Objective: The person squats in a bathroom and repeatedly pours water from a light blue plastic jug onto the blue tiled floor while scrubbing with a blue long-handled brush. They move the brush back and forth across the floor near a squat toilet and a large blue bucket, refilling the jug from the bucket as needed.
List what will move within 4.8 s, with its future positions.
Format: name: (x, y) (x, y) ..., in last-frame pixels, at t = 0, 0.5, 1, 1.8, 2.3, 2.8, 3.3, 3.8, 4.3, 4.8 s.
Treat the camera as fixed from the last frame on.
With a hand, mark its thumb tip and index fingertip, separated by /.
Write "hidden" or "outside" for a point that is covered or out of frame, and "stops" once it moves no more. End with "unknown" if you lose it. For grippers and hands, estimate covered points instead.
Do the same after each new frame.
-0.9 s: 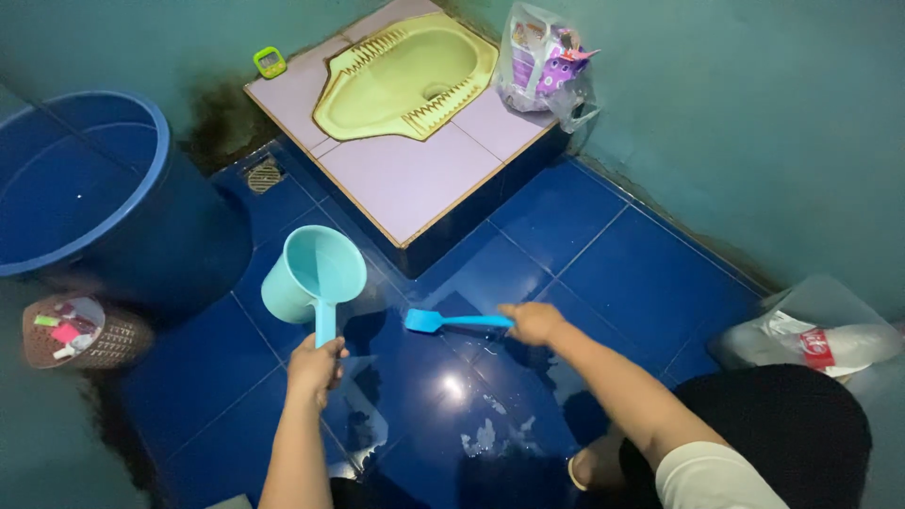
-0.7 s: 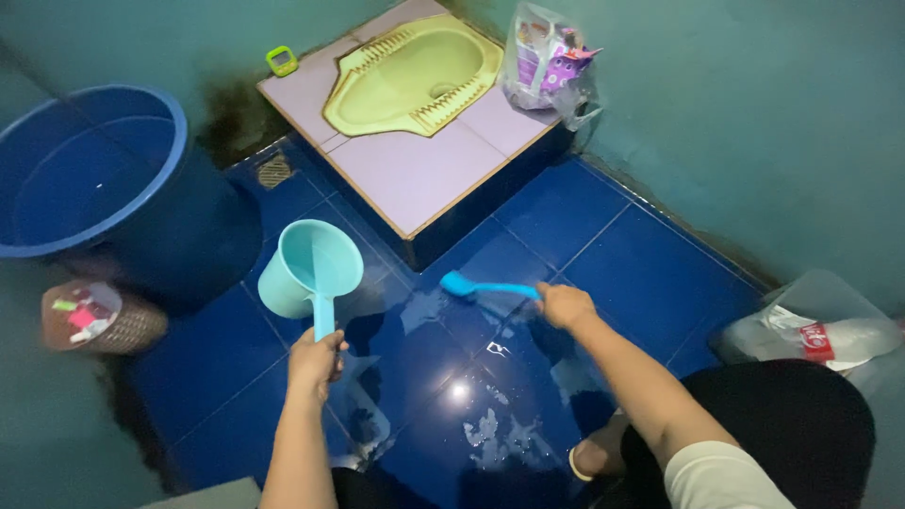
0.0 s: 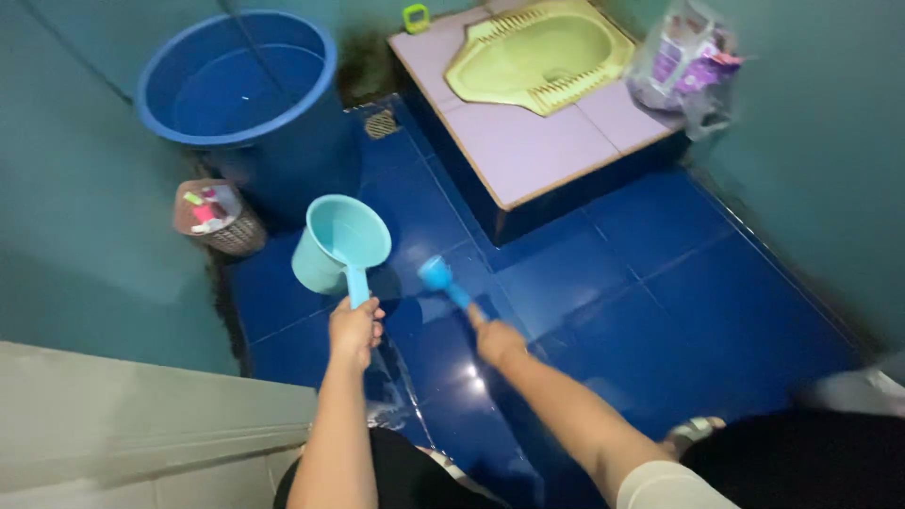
light blue plastic jug: (341, 245) (335, 249) (343, 244) (309, 274) (258, 261) (224, 252) (211, 249) (232, 226) (206, 208) (188, 243)
blue long-handled scrub brush: (448, 286) (452, 262) (449, 263) (455, 242) (400, 284) (375, 283) (369, 240) (381, 225) (352, 256) (313, 328)
left hand: (375, 301)/(371, 299) (368, 298)/(367, 300) (374, 285)/(376, 288) (343, 306)/(352, 309) (301, 304)/(311, 306) (277, 299)/(282, 309) (252, 306)/(244, 310) (271, 288)/(264, 289) (251, 291)/(242, 283) (239, 311)/(228, 303)
right hand: (484, 332)/(473, 311) (485, 307)/(477, 282) (485, 301)/(476, 282) (486, 271)/(478, 257) (448, 296)/(429, 285) (418, 300)/(409, 286) (410, 272)/(398, 255) (420, 262)/(411, 249) (393, 285)/(381, 268) (355, 336)/(346, 332)

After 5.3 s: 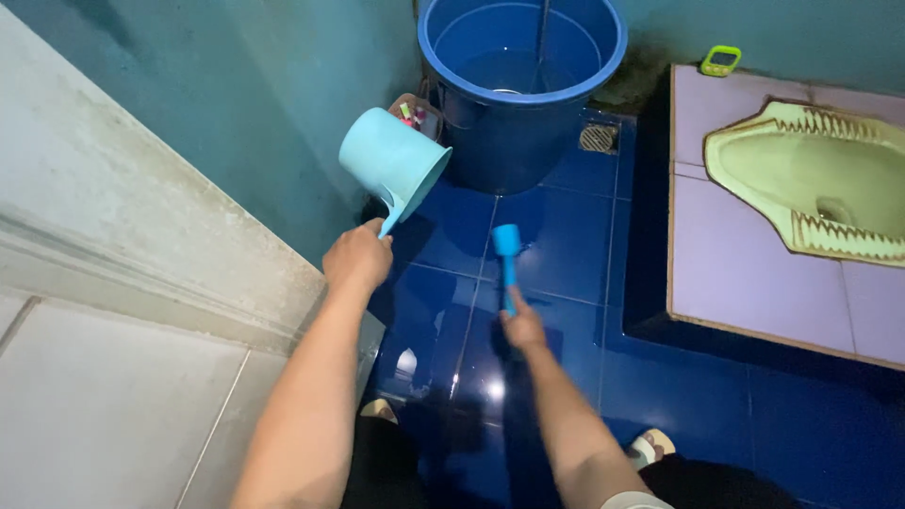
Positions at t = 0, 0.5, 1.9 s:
light blue plastic jug: (393, 163) (407, 173) (431, 193)
blue long-handled scrub brush: (508, 262) (545, 281) (584, 289)
left hand: (387, 241)/(384, 227) (397, 246)/(394, 230) (421, 251)/(414, 241)
right hand: (504, 312)/(510, 287) (541, 330)/(550, 311) (579, 330)/(590, 315)

